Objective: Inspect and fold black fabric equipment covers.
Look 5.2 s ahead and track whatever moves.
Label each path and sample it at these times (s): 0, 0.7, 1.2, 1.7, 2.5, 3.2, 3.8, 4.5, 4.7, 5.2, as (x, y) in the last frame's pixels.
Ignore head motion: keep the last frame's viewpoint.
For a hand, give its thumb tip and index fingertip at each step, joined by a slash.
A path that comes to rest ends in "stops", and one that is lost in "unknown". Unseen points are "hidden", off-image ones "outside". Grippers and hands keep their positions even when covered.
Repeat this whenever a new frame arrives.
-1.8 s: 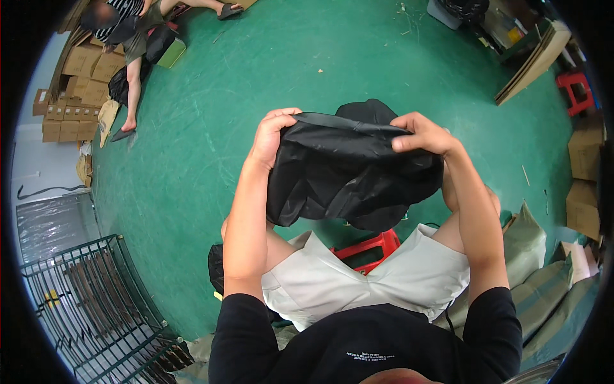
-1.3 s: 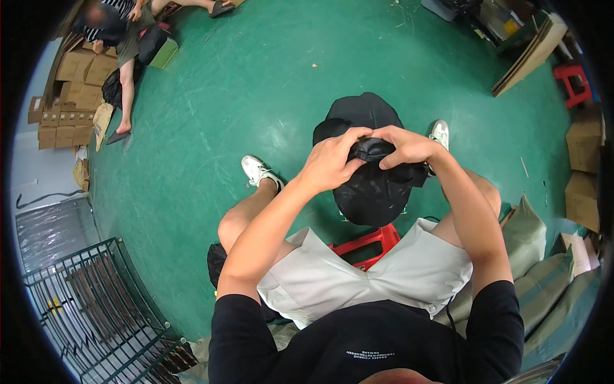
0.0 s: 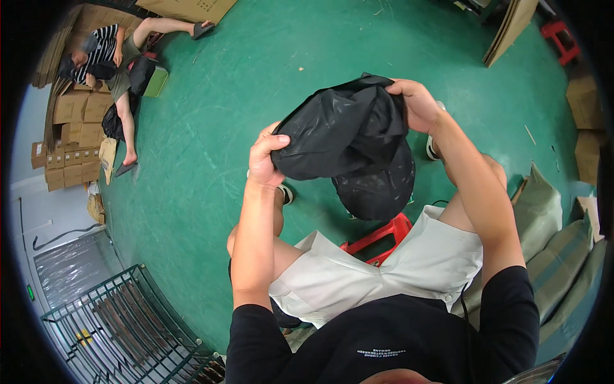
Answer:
black fabric cover: (341, 130) (359, 133) (334, 136) (347, 129) (344, 136) (343, 144) (339, 114) (366, 126) (353, 118) (347, 99)
left hand: (285, 137)/(300, 119) (311, 128)/(310, 115) (267, 131)/(289, 123) (284, 128)/(305, 113) (275, 127)/(299, 117) (259, 138)/(281, 136) (241, 127)/(278, 102) (319, 132)/(330, 125) (307, 122)/(315, 116) (293, 106)/(300, 95)
right hand: (388, 90)/(371, 89) (381, 96)/(364, 97) (375, 95)/(376, 105) (391, 91)/(369, 89) (379, 97)/(363, 101) (401, 113)/(374, 102) (385, 78)/(363, 88) (398, 71)/(383, 83) (400, 73)/(383, 80) (403, 65)/(396, 59)

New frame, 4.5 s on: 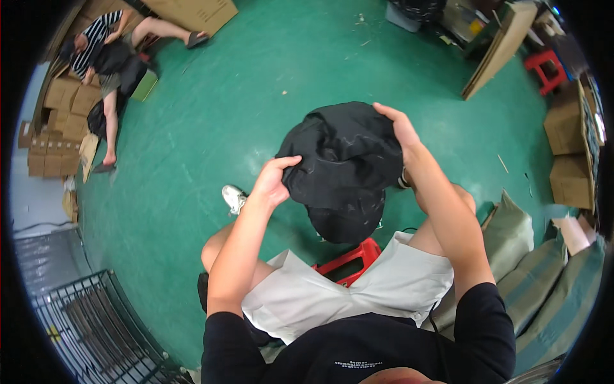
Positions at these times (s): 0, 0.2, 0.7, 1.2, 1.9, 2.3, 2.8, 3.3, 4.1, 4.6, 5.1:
black fabric cover: (342, 154) (331, 145) (327, 126) (324, 80) (337, 173) (339, 174) (340, 174) (340, 175) (340, 171) (337, 172) (341, 164)
left hand: (297, 155)/(308, 150) (287, 146)/(295, 141) (276, 129)/(283, 119) (265, 80)/(270, 73) (310, 190)/(310, 194) (306, 196)/(308, 201) (293, 168)/(298, 179) (301, 184)/(305, 194) (318, 191)/(308, 197) (319, 192)/(326, 192) (324, 187)/(328, 182)
right hand: (377, 103)/(362, 113) (379, 106)/(363, 111) (382, 98)/(376, 92) (379, 52)/(372, 46) (375, 179)/(384, 177) (379, 170)/(380, 169) (379, 175)/(379, 175) (375, 178)/(381, 181) (374, 173)/(384, 174) (369, 176)/(361, 181) (373, 175)/(363, 178)

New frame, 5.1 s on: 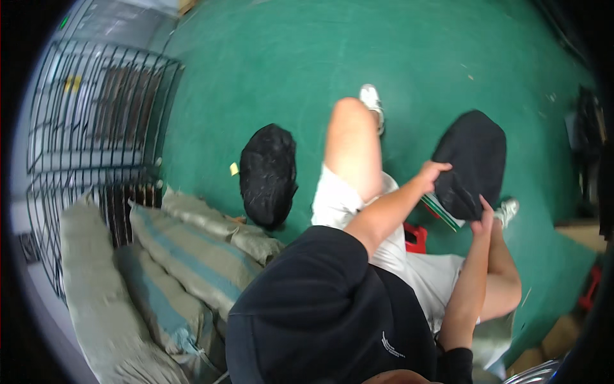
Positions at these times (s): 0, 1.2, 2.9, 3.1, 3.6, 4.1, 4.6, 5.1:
black fabric cover: (470, 163) (458, 170) stops
black fabric cover: hidden hidden (377, 61) (385, 100) (394, 145) hidden hidden hidden
black fabric cover: hidden hidden (418, 93) (418, 93) (422, 93) (404, 163) (407, 135) (407, 135)
black fabric cover: hidden hidden (349, 74) (349, 74) (349, 74) (349, 74) (343, 96) hidden
left hand: (448, 164)/(451, 164) (426, 182)/(415, 178) (364, 72)/(366, 69) (369, 105)/(371, 105) (412, 99)/(411, 80) (396, 161)/(398, 169) (340, 117)/(336, 111) (369, 134)/(361, 132)
right hand: (478, 194)/(470, 189) (459, 210)/(462, 218) (451, 175)/(467, 160) (453, 174)/(468, 159) unknown

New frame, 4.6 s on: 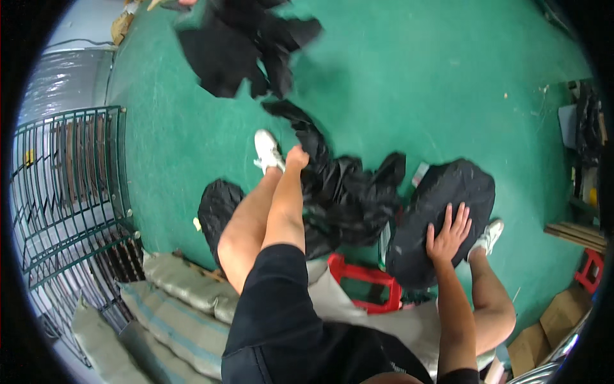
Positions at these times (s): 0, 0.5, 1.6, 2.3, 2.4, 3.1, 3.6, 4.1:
black fabric cover: hidden (324, 147) (341, 210) (343, 208) (347, 205) (352, 220) stops
black fabric cover: hidden hidden hidden (316, 144) (316, 144) (343, 155) (348, 200) hidden
black fabric cover: hidden hidden (304, 167) (304, 167) (304, 167) (304, 167) (309, 164) (327, 173)
left hand: (304, 153)/(300, 144) (337, 180)/(328, 178) (347, 251)/(354, 237) (367, 241)/(376, 202) (368, 241)/(374, 206) (349, 183)/(350, 181) (338, 182)/(325, 174) (333, 176)/(333, 177)

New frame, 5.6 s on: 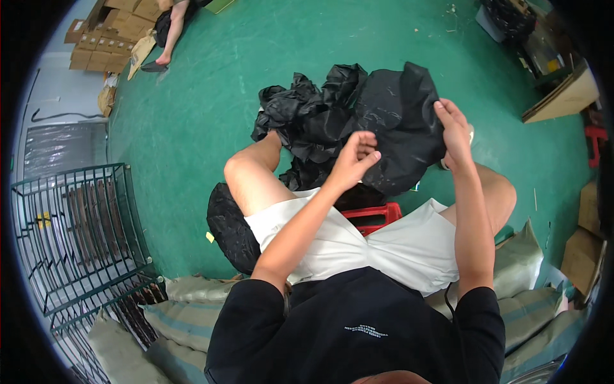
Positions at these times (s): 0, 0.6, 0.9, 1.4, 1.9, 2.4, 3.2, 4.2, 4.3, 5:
black fabric cover: (413, 120) (397, 116) (393, 110) (385, 101) (384, 108) (388, 108) (396, 98) (396, 94) (399, 114) (349, 144)
black fabric cover: (343, 86) (343, 86) (343, 86) (339, 116) (327, 121) (327, 121) (327, 121) hidden hidden hidden
black fabric cover: (274, 102) (274, 102) (274, 102) (274, 102) (286, 92) (302, 127) (314, 156) hidden hidden hidden
left hand: (378, 156)/(374, 137) (319, 113)/(298, 99) (309, 88)/(279, 84) (325, 151)/(316, 136) (293, 113)/(285, 108) (322, 169)/(312, 170) (398, 133)/(383, 108) (353, 111)/(343, 111) (377, 146)/(371, 143) (292, 123)/(321, 122)
right hand: (437, 102)/(429, 99) (427, 108)/(426, 101) (425, 113)/(425, 106) (401, 114)/(404, 106) (404, 119)/(406, 107) (405, 99)/(407, 92) (421, 92)/(413, 73) (461, 84)/(456, 81) (439, 97)/(425, 97) (409, 131)/(390, 133)

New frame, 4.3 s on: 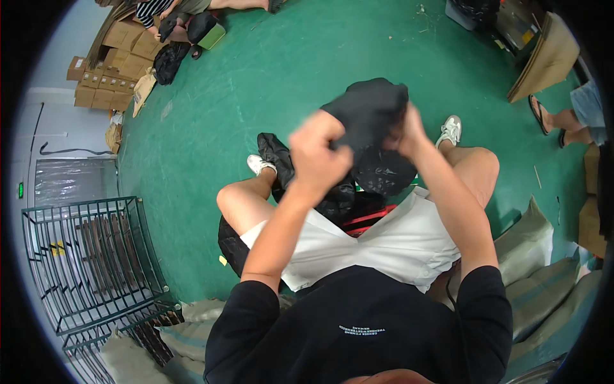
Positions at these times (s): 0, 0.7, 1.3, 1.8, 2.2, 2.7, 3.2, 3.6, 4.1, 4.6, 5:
black fabric cover: (366, 113) (335, 151) (338, 126) (339, 142) (330, 142) (335, 146) (343, 156) (338, 148) (339, 143) (342, 151) (345, 147)
left hand: (344, 141)/(336, 138) (280, 137)/(307, 135) (324, 126)/(339, 127) (326, 136)/(344, 137) (298, 138)/(312, 131) (298, 135)/(315, 129) (290, 129)/(306, 128) (290, 134)/(310, 134) (286, 133)/(298, 133) (301, 147)/(319, 130) (299, 136)/(313, 127)
right hand: (407, 92)/(395, 95) (390, 131)/(374, 136) (362, 128)/(364, 102) (355, 119)/(351, 112) (361, 118)/(351, 114) (371, 122)/(360, 120) (372, 119)/(357, 113) (379, 106)/(366, 98) (388, 104)/(371, 95) (378, 107)/(365, 103) (414, 121)/(368, 104)

